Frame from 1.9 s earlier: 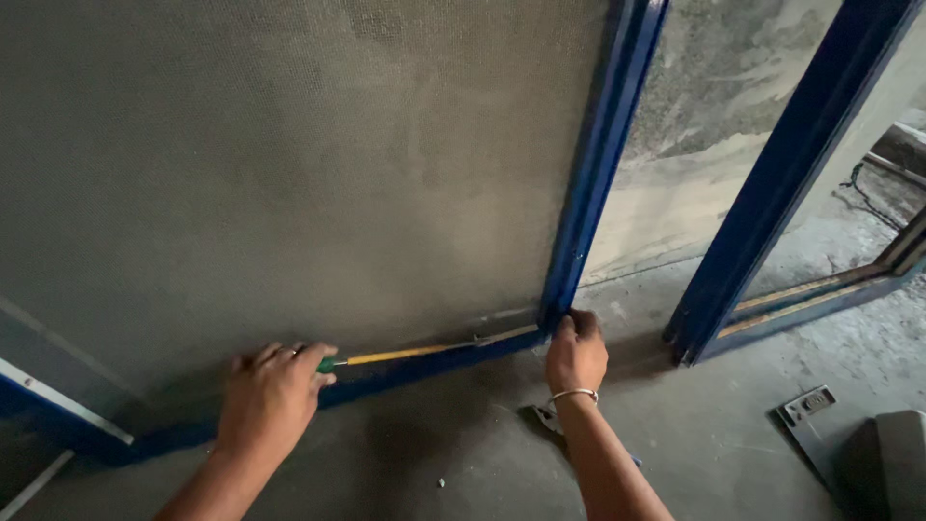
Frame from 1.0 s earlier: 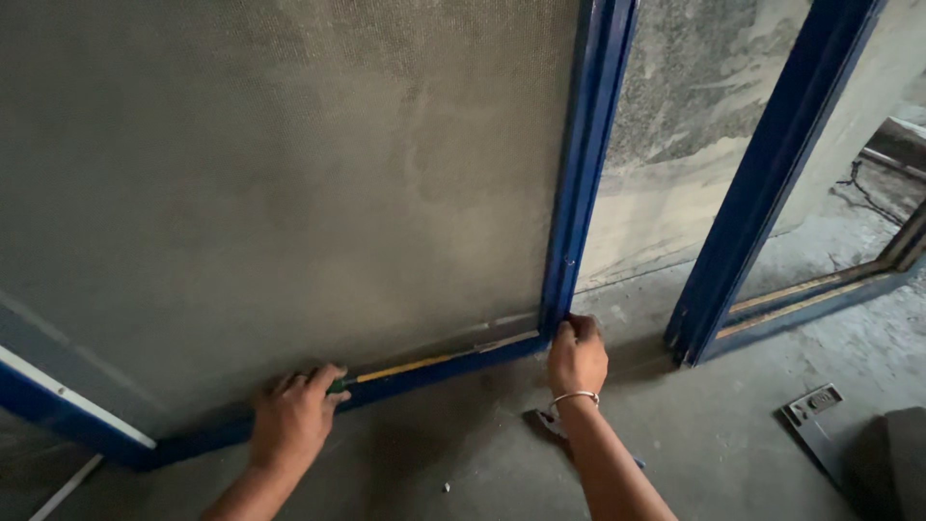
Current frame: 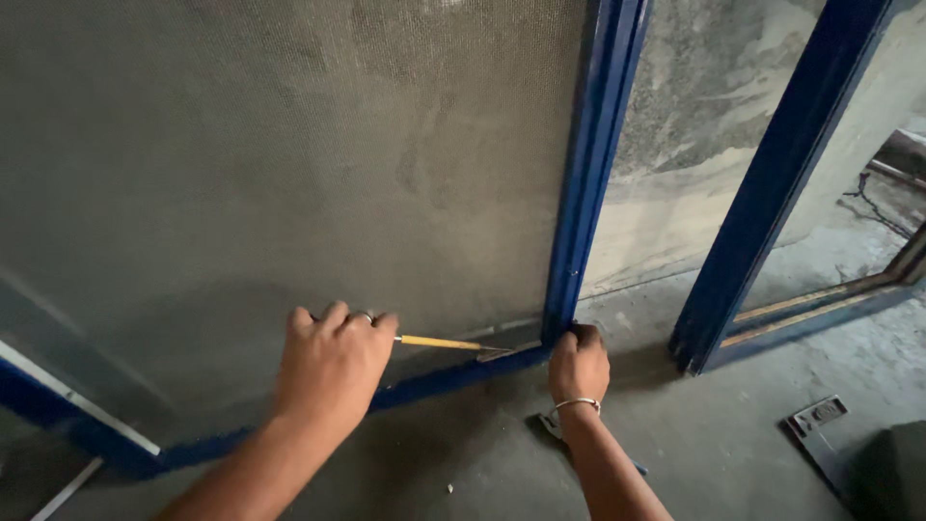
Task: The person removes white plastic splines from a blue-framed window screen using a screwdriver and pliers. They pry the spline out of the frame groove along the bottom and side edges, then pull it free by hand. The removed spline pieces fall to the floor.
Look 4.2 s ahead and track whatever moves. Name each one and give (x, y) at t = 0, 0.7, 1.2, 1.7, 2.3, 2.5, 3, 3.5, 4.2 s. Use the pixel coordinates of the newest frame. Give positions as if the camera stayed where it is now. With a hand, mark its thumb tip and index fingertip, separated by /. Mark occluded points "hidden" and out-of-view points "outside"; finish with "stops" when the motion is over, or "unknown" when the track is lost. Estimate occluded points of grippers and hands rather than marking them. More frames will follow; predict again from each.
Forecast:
green-handled screwdriver with yellow shaft: (405, 340) (388, 383) (447, 335) (386, 377) (390, 394) (401, 415) (379, 415) (326, 400) (346, 334)
left hand: (363, 347)/(371, 336) (367, 398)/(371, 384) (412, 336)/(413, 338) (370, 398)/(375, 371) (369, 414)/(377, 393) (383, 433)/(390, 411) (361, 441)/(360, 415) (309, 417)/(307, 395) (318, 343)/(330, 328)

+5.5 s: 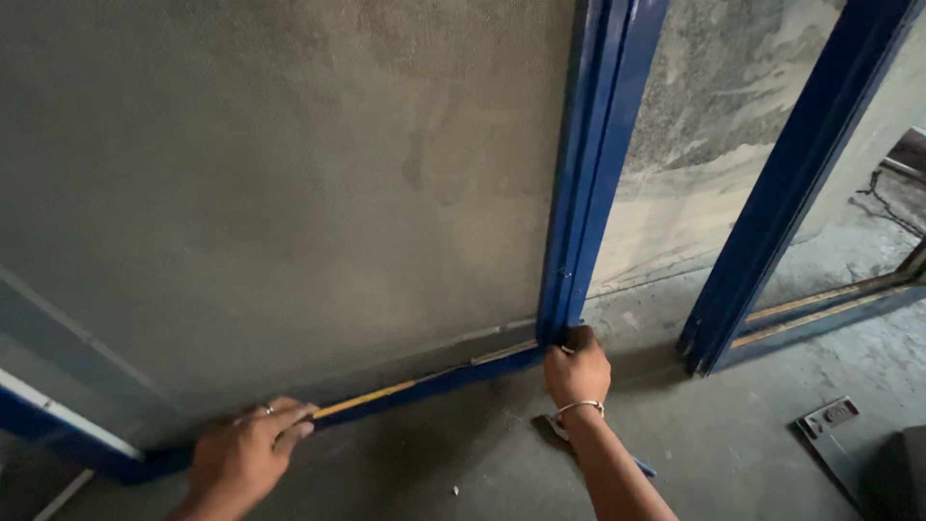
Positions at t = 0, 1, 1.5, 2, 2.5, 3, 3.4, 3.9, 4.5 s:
green-handled screwdriver with yellow shaft: (324, 411) (322, 391) (330, 410) (337, 429) (329, 404) (327, 420) (333, 415) (348, 362) (415, 340)
blue-handled pliers: (561, 433) (561, 433) (561, 433) (561, 433) (561, 433) (561, 433) (561, 433) (596, 440) (203, 433)
blue-framed window screen: (297, 210) (300, 225) (295, 227) (293, 226) (301, 232) (297, 225) (277, 225) (220, 214) (220, 214)
left hand: (309, 421)/(310, 402) (300, 409)/(295, 376) (304, 431)/(298, 403) (319, 438)/(310, 452) (313, 418)/(304, 389) (313, 430)/(304, 420) (319, 434)/(306, 416) (293, 371)/(292, 353) (403, 333)/(409, 328)
right hand: (558, 343)/(566, 332) (570, 348)/(575, 338) (574, 347)/(581, 340) (577, 348)/(581, 340) (569, 343)/(576, 333) (564, 344)/(569, 336) (561, 338)/(568, 325) (590, 422)/(598, 395) (483, 342)/(452, 290)

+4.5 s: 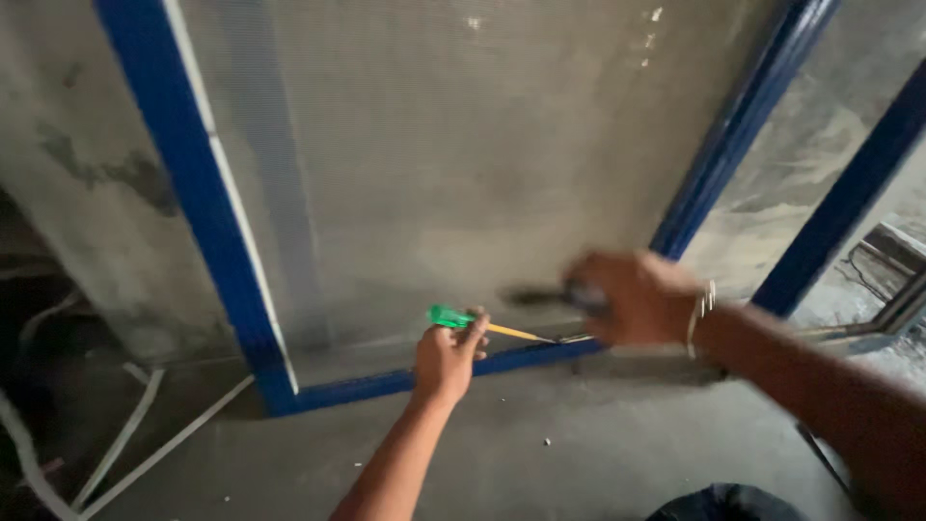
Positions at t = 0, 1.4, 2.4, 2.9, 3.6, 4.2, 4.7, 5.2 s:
green-handled screwdriver with yellow shaft: (491, 327) (498, 335) (505, 338) (509, 341) (502, 346) (495, 352) (453, 366) (552, 342)
blue-handled pliers: (567, 297) (344, 233) (335, 304) (413, 318) (426, 317) (591, 391) (593, 425) (593, 425)
blue-framed window screen: (456, 181) (456, 181) (456, 181) (456, 181) (456, 181) (456, 181) (456, 203) (472, 211)
left hand: (485, 318)/(482, 318) (500, 314)/(515, 319) (507, 326)/(518, 326) (504, 331)/(512, 333) (500, 341)/(504, 337) (489, 348)/(495, 356) (445, 361)/(455, 364) (568, 333)/(548, 354)
right hand: (583, 322)/(562, 279) (453, 230)/(425, 201) (440, 292)/(427, 280) (464, 307)/(461, 294) (469, 322)/(464, 293) (616, 402)/(618, 396) (616, 355)/(639, 336) (610, 352)/(619, 345)

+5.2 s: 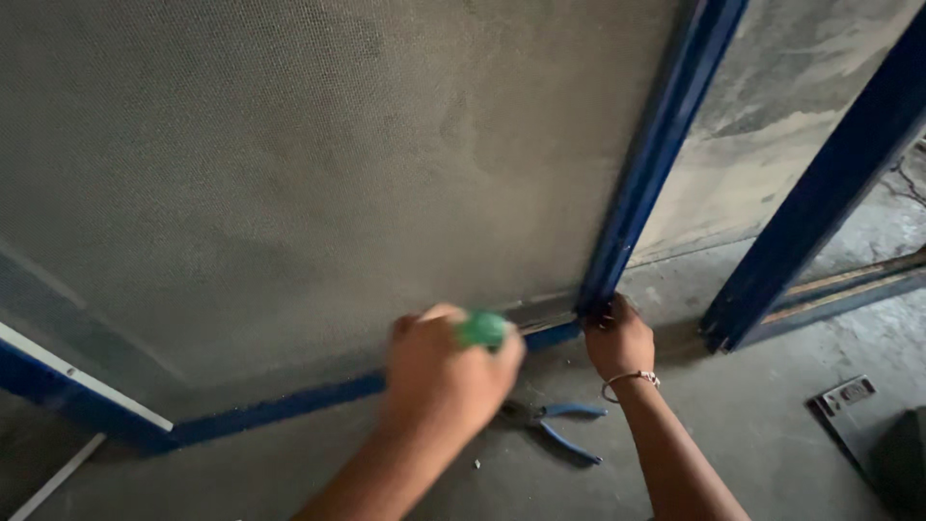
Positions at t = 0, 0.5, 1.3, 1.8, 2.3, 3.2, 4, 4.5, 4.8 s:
green-handled screwdriver with yellow shaft: (485, 336) (368, 348) (393, 354) (398, 337) (387, 363) (389, 333) (403, 356) (446, 303) (328, 371)
blue-framed window screen: (333, 188) (328, 194) (346, 189) (336, 194) (334, 183) (342, 157) (368, 188) (355, 194) (316, 170)
left hand: (504, 323)/(481, 350) (356, 343)/(381, 343) (385, 349)/(408, 348) (400, 327)/(420, 329) (374, 361)/(397, 357) (382, 329)/(405, 326) (394, 349)/(409, 352) (454, 293)/(465, 285) (323, 357)/(342, 344)
right hand: (590, 311)/(602, 301) (579, 313)/(594, 299) (590, 316)/(597, 304) (595, 317)/(603, 308) (583, 314)/(592, 303) (595, 297)/(604, 277) (644, 201)/(637, 215) (621, 198)/(627, 205) (562, 313)/(561, 295)

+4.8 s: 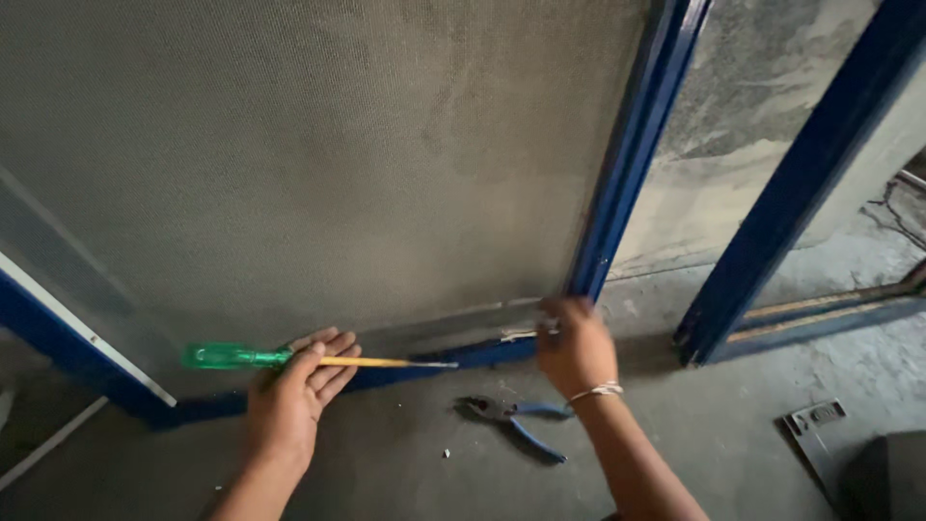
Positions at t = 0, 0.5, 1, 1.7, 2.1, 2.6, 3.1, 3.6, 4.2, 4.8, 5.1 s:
green-handled screwdriver with yellow shaft: (318, 360) (346, 378) (273, 393) (620, 281) (688, 137) hidden hidden hidden hidden (478, 435) (392, 321)
blue-framed window screen: (318, 188) (318, 188) (318, 188) (318, 188) (308, 127) (229, 75) (251, 70) (242, 129) (226, 156) (308, 157) (308, 157)
short white plastic spline piece: (521, 334) (571, 306) (471, 363) hidden hidden hidden hidden hidden hidden hidden hidden
left hand: (314, 346)/(334, 336) (330, 365)/(340, 361) (251, 371)/(281, 374) (231, 353)/(174, 319) outside/(28, 137) outside (170, 274)/(144, 262) (347, 325)/(357, 338) (303, 343)/(323, 358) (470, 485)/(484, 450) (402, 294)/(405, 287)
right hand: (547, 323)/(547, 305) (575, 300)/(584, 289) (465, 350)/(476, 343) (609, 269)/(608, 277) (637, 132)/(652, 137) (695, 91)/(738, 104) (635, 5)/(668, 24) outside outside (494, 404)/(473, 396) (512, 398)/(520, 365)

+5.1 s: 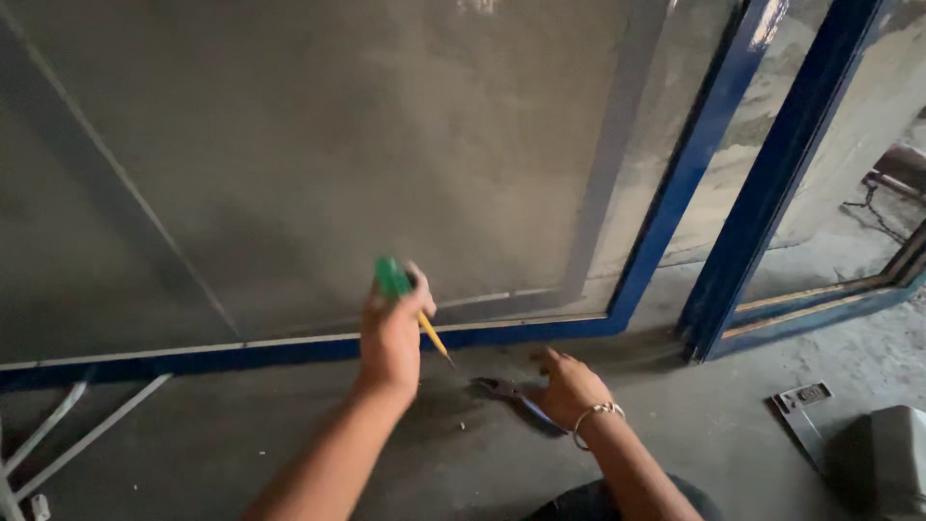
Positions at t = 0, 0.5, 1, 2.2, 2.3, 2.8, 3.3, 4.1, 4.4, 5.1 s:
green-handled screwdriver with yellow shaft: (415, 308) (433, 269) (448, 264) (466, 271) (465, 272) (468, 270) (494, 255) (502, 253) (502, 245) (508, 232)
blue-handled pliers: (524, 398) (524, 398) (526, 399) (528, 397) (527, 397) (528, 397) (569, 359) (555, 219) (559, 203) (540, 188)
left hand: (425, 284)/(427, 279) (453, 220)/(438, 243) (477, 231)/(467, 251) (502, 263)/(475, 283) (502, 267)/(472, 286) (504, 261)/(477, 283) (536, 240)/(508, 267) (539, 240)/(520, 265) (534, 235)/(512, 266) (537, 219)/(517, 251)
right hand: (523, 391)/(530, 362) (533, 412)/(534, 372) (533, 413)/(533, 372) (536, 406)/(530, 375) (535, 408)/(531, 376) (538, 407)/(532, 377) (572, 372)/(574, 378) (634, 222)/(619, 203) (614, 220)/(616, 194) (617, 222)/(603, 202)

